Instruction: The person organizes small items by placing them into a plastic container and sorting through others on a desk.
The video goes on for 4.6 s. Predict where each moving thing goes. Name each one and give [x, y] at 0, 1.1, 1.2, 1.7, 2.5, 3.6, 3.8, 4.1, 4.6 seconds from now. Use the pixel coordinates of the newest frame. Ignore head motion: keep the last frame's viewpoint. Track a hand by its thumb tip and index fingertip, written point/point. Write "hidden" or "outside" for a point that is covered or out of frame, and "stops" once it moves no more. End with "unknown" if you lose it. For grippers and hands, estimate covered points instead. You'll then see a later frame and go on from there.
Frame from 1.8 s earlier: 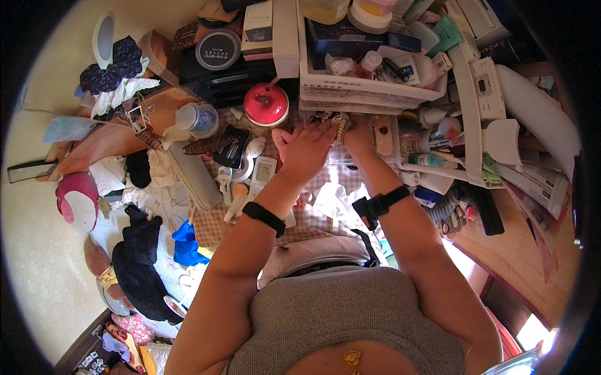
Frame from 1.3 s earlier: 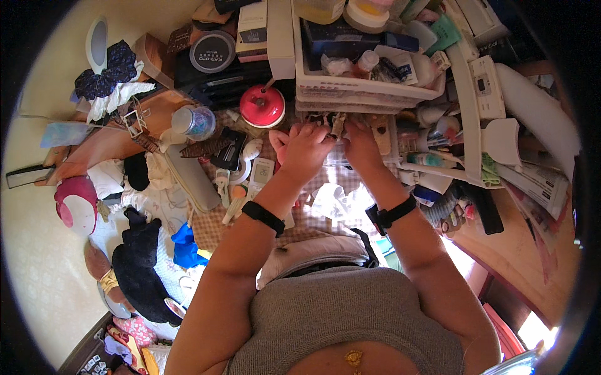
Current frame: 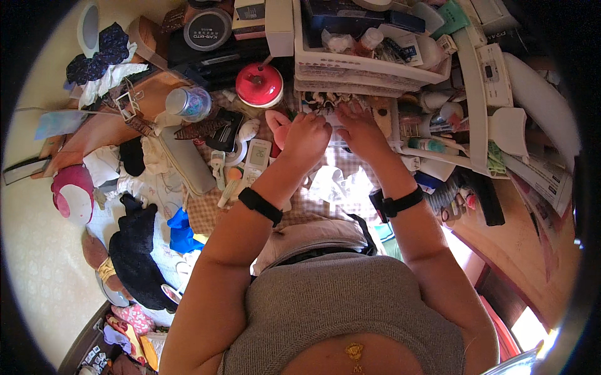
pink plush hair clip: [278, 127] [278, 127] [278, 127] [278, 127] [286, 129] [351, 124] [357, 128] [349, 132] [342, 134]
left hand: [320, 134]/[320, 126] [328, 151]/[328, 149] [328, 150]/[327, 148] [327, 124]/[333, 103] [282, 131]/[280, 123] [348, 150]/[350, 136] [353, 154]/[350, 139] [293, 131]/[292, 120] [280, 127]/[272, 118]
right hand: [343, 130]/[337, 110] [357, 177]/[354, 173] [359, 174]/[358, 170] [348, 126]/[349, 102] [346, 138]/[342, 117] [357, 128]/[358, 120] [357, 122]/[359, 122] [359, 123]/[364, 122] [333, 136]/[332, 127]

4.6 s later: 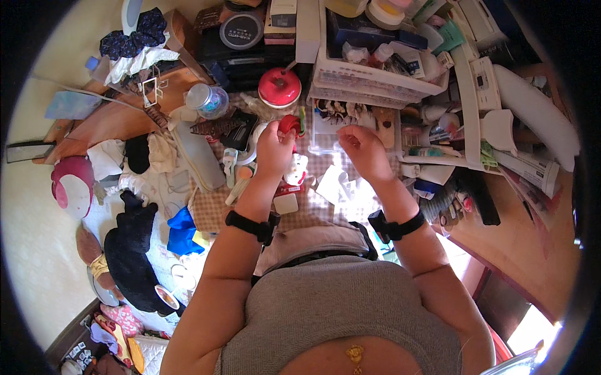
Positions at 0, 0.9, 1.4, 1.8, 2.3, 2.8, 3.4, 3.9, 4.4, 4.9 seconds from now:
red and green plush hair clip: [291, 125] [363, 117] stops
clear plastic drawer with small accessories: [361, 93] [361, 93] [361, 93] [361, 93] [360, 98] [365, 108] [370, 107] [362, 99] [361, 100] [361, 92]
left hand: [292, 132]/[285, 123] [295, 135]/[295, 127] [297, 124]/[295, 118] [298, 125]/[295, 120] [321, 122]/[320, 115] [322, 103]/[325, 98] [327, 108]/[332, 103] [302, 108]/[305, 103] [332, 138]/[334, 108] [324, 123]/[326, 95]
right hand: [342, 142]/[341, 133] [366, 128]/[374, 113] [365, 126]/[372, 113] [346, 141]/[346, 132] [374, 105]/[370, 100] [371, 118]/[369, 114] [370, 118]/[370, 112] [373, 112]/[370, 106] [370, 106]/[367, 102] [370, 97]/[367, 90]

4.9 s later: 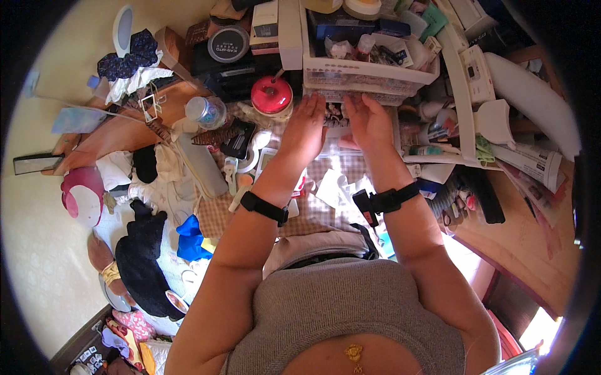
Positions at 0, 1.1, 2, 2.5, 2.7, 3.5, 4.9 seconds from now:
white and red plush cat hair clip: hidden [309, 156] [340, 132] [335, 133] [329, 133] [331, 127] [331, 127]
left hand: [320, 127]/[320, 99] [305, 172]/[296, 150] [334, 135]/[336, 125] [321, 148]/[330, 135] [334, 156]/[346, 140] [376, 193]/[381, 186] [332, 178]/[329, 153]
right hand: [364, 97]/[361, 91] [313, 178]/[315, 160] [368, 158]/[364, 143] [374, 140]/[371, 122] [354, 135]/[360, 111] [406, 198]/[412, 185] [376, 150]/[370, 145]

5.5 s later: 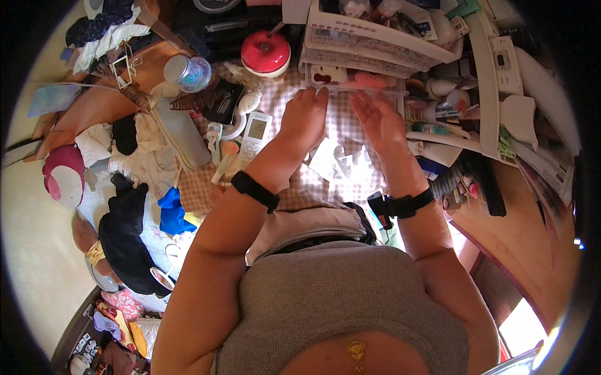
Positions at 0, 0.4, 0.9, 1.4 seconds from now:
clear plastic drawer with hair clips: [353, 80] [341, 70] [338, 70] [353, 74]
left hand: [316, 110]/[322, 98] [312, 86]/[319, 76] [310, 75]/[315, 70] [321, 70]/[314, 67]
right hand: [374, 97]/[371, 89] [381, 74]/[370, 69] [380, 71]/[372, 65] [391, 76]/[380, 75]

